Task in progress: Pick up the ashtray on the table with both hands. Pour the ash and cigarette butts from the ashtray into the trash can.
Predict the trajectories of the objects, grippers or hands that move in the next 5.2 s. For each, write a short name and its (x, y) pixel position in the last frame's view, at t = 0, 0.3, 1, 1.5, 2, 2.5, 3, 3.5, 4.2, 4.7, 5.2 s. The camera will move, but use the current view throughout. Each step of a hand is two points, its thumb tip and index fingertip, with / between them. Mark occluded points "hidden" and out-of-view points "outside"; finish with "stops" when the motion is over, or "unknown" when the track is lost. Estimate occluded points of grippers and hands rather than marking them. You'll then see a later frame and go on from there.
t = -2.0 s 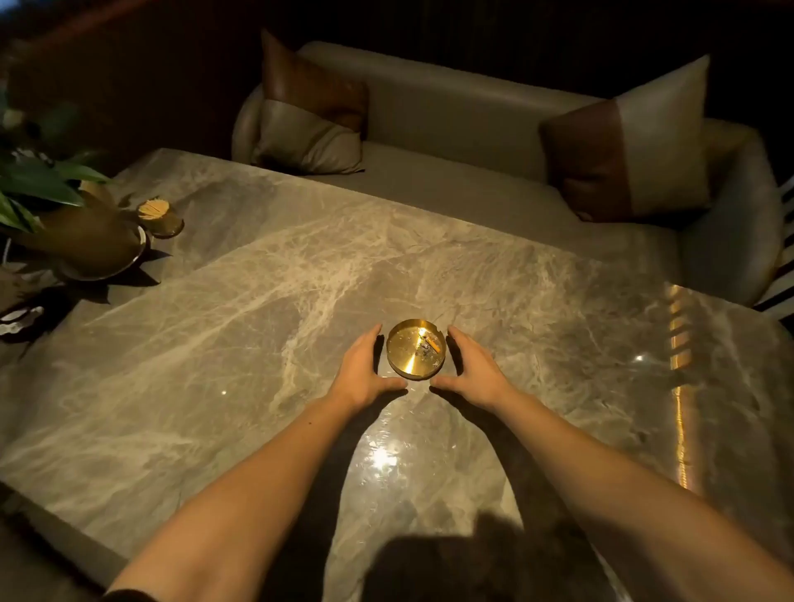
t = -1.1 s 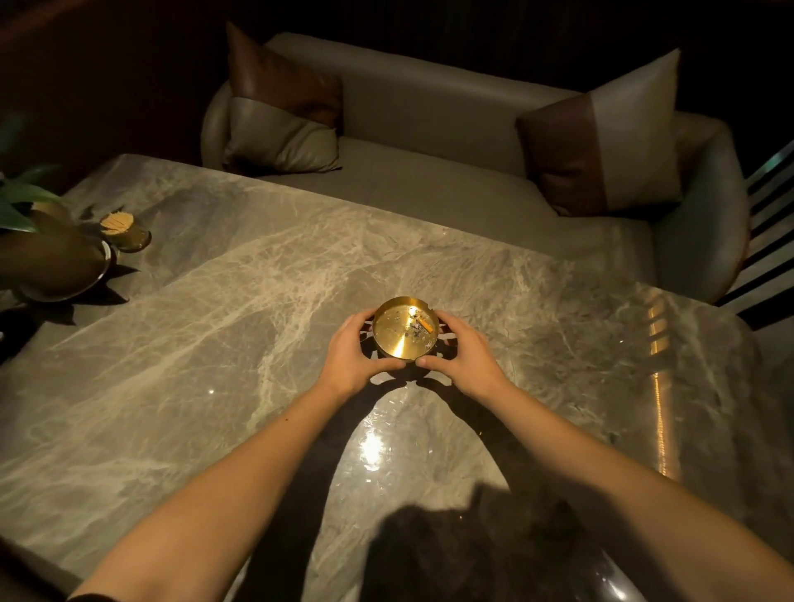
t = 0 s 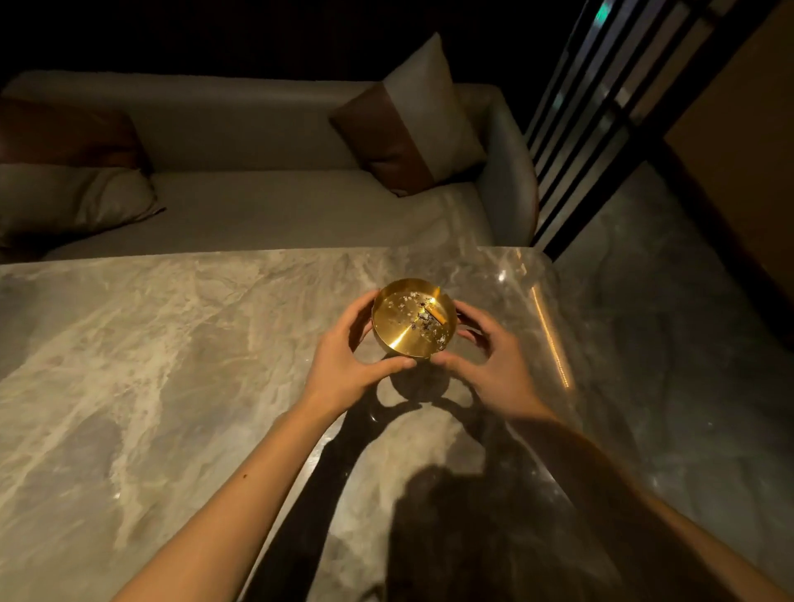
round gold metal ashtray: (414, 319) (551, 317) (661, 340) (690, 351) (679, 377) (614, 408) (576, 432) (560, 432) stops
left hand: (414, 369)/(382, 296) (568, 366)/(527, 301) (668, 383)/(624, 314) (704, 390)/(658, 333) (700, 402)/(658, 368) (632, 422)/(596, 406) (586, 436)/(560, 433) (564, 427)/(548, 433) (551, 425)/(538, 427) (563, 448)/(538, 424) (564, 448)/(540, 415)
right hand: (429, 360)/(447, 300) (580, 357)/(586, 304) (681, 380)/(689, 332) (720, 388)/(717, 349) (702, 398)/(687, 372) (634, 417)/(621, 403) (591, 432)/(582, 430) (571, 431)/(567, 430) (569, 429)/(564, 433) stops

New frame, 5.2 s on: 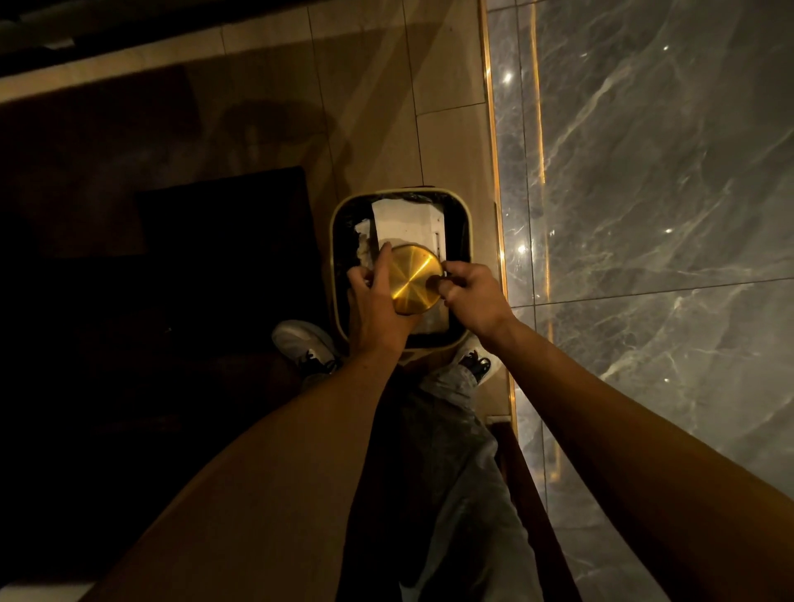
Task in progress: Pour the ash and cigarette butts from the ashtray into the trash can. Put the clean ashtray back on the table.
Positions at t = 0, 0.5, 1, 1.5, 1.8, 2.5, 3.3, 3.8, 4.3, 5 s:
round gold metal ashtray: (411, 278) (412, 284) (410, 291) (406, 283) (408, 283) (411, 281) (418, 283) (415, 288) (418, 279) (495, 258)
left hand: (422, 313)/(385, 244) (432, 318)/(385, 251) (447, 322)/(400, 259) (440, 321)/(389, 255) (438, 317)/(393, 256) (443, 314)/(397, 256) (446, 315)/(399, 259) (444, 322)/(395, 261) (437, 318)/(391, 244) (533, 353)/(445, 192)
right hand: (437, 279)/(426, 273) (432, 289)/(428, 271) (428, 307)/(406, 262) (425, 301)/(402, 253) (427, 306)/(402, 258) (420, 290)/(408, 244) (432, 286)/(416, 242) (429, 286)/(423, 235) (448, 277)/(440, 254) (564, 264)/(556, 221)

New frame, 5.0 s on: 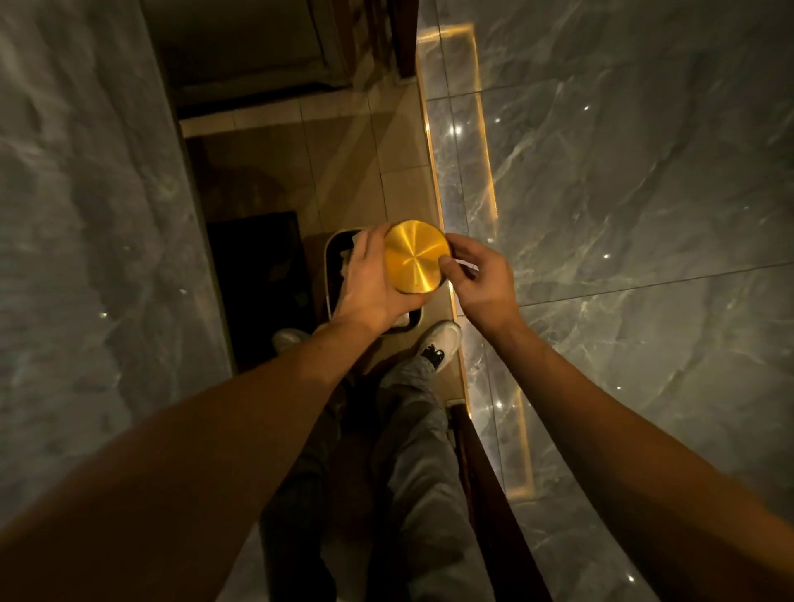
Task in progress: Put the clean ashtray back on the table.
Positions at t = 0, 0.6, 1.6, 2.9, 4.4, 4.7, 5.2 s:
round gold metal ashtray: (416, 257) (218, 257) outside outside outside outside outside
left hand: (433, 296)/(392, 229) (259, 346)/(137, 182) outside outside outside outside outside
right hand: (444, 258)/(442, 241) (283, 262)/(293, 206) outside outside outside outside outside

